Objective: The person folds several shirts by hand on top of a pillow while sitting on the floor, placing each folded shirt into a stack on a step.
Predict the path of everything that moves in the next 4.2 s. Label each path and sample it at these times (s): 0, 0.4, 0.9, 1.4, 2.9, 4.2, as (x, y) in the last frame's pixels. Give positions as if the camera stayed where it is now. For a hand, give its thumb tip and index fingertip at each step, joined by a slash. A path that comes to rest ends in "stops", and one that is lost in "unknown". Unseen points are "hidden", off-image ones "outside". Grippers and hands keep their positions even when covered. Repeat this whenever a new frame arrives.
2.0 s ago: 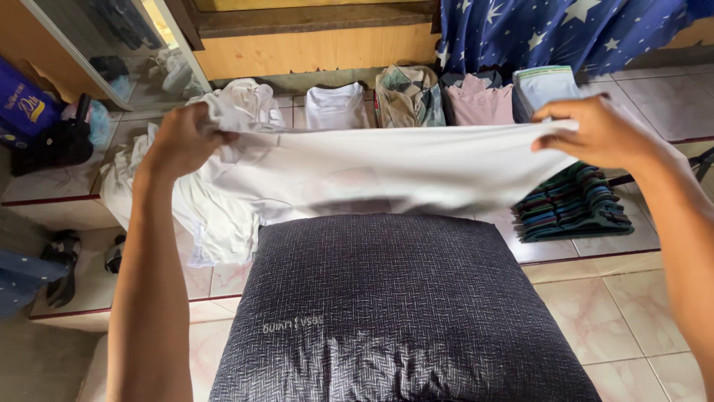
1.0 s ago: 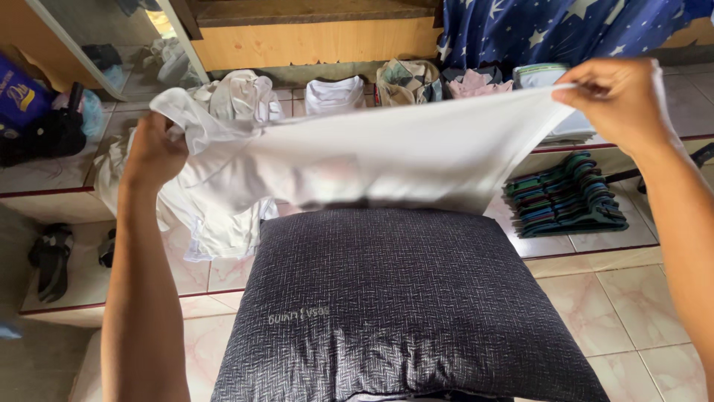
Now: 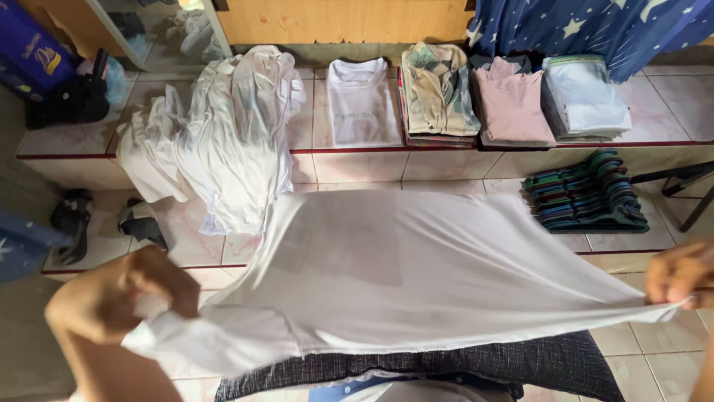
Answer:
white T-shirt: (390, 274) (396, 230) (398, 232) (393, 237) (404, 209) (403, 259)
left hand: (172, 311)/(180, 311) (259, 199)/(265, 207) (250, 278)/(256, 287) (242, 302)/(247, 306) (203, 195)/(197, 185) (226, 300)/(208, 278)
right hand: (598, 303)/(598, 303) (530, 215)/(511, 214) (546, 256)/(545, 230) (548, 280)/(553, 252) (633, 234)/(626, 233) (592, 314)/(590, 297)

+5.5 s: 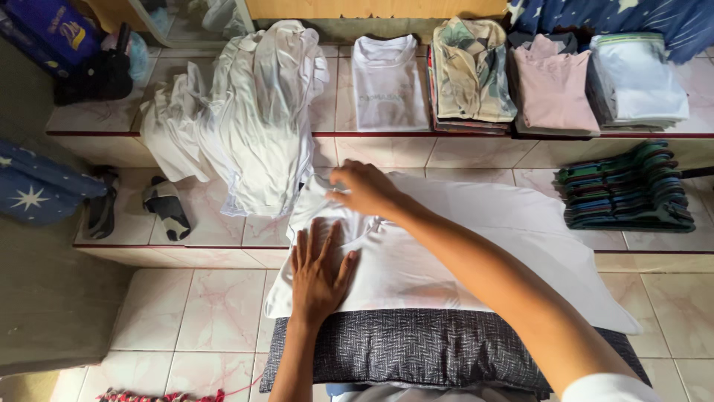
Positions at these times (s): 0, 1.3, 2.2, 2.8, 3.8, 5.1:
white T-shirt: (435, 246) (437, 238) (426, 239) (430, 248) (422, 259) (434, 249)
left hand: (355, 257)/(334, 222) (254, 254)/(288, 244) (302, 177)/(290, 175) (323, 155)/(317, 152) (289, 229)/(283, 223) (315, 241)/(327, 227)
right hand: (334, 196)/(339, 186) (343, 263)/(304, 251) (488, 179)/(491, 177) (540, 198)/(547, 189) (505, 215)/(500, 207) (358, 241)/(346, 237)

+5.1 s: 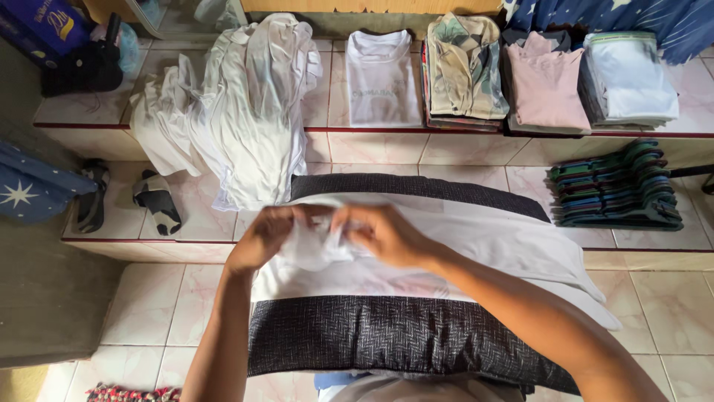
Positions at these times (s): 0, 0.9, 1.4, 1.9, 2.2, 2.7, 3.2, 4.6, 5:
white T-shirt: (424, 246) (422, 254) (435, 260) (432, 255) (429, 255) (421, 248) (422, 248) (432, 258) (443, 262)
left hand: (303, 237)/(316, 222) (369, 250)/(372, 229) (398, 267)/(393, 260) (313, 226)/(296, 210) (306, 241)/(273, 210) (270, 214)/(275, 217) (272, 205)/(261, 199) (353, 244)/(346, 211) (362, 246)/(355, 209)
right hand: (347, 236)/(334, 232) (437, 233)/(439, 227) (564, 300)/(554, 279) (562, 271)/(572, 273) (516, 244)/(519, 238) (331, 283)/(306, 229) (347, 270)/(326, 232) (581, 283)/(594, 247) (612, 300)/(619, 254)

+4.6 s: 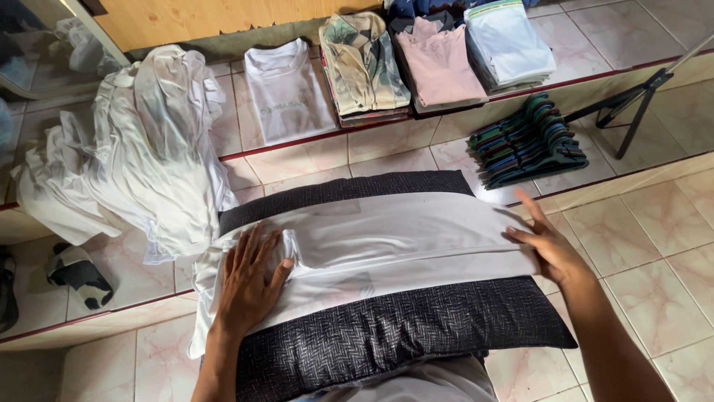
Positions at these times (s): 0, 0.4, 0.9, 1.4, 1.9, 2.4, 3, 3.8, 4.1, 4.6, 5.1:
white T-shirt: (374, 251) (385, 252) (439, 241) (354, 256) (358, 240) (350, 229) (390, 228) (364, 245) (369, 245) (375, 250) (375, 253)
left hand: (290, 262)/(276, 230) (298, 261)/(285, 225) (331, 242)/(318, 200) (263, 211)/(326, 188) (289, 209)/(306, 199) (347, 186)/(366, 163) (383, 207)/(406, 188) (289, 257)/(267, 226) (290, 258)/(257, 219) (305, 219)/(302, 207) (368, 259)/(320, 215)
right hand: (511, 234)/(516, 197) (541, 241)/(537, 197) (616, 190)/(602, 141) (331, 211)/(316, 164) (355, 343)/(323, 320) (382, 285)/(388, 277) (465, 248)/(467, 241) (413, 273)/(421, 263) (422, 272)/(434, 271) (423, 211)/(423, 193) (421, 225)/(439, 195)

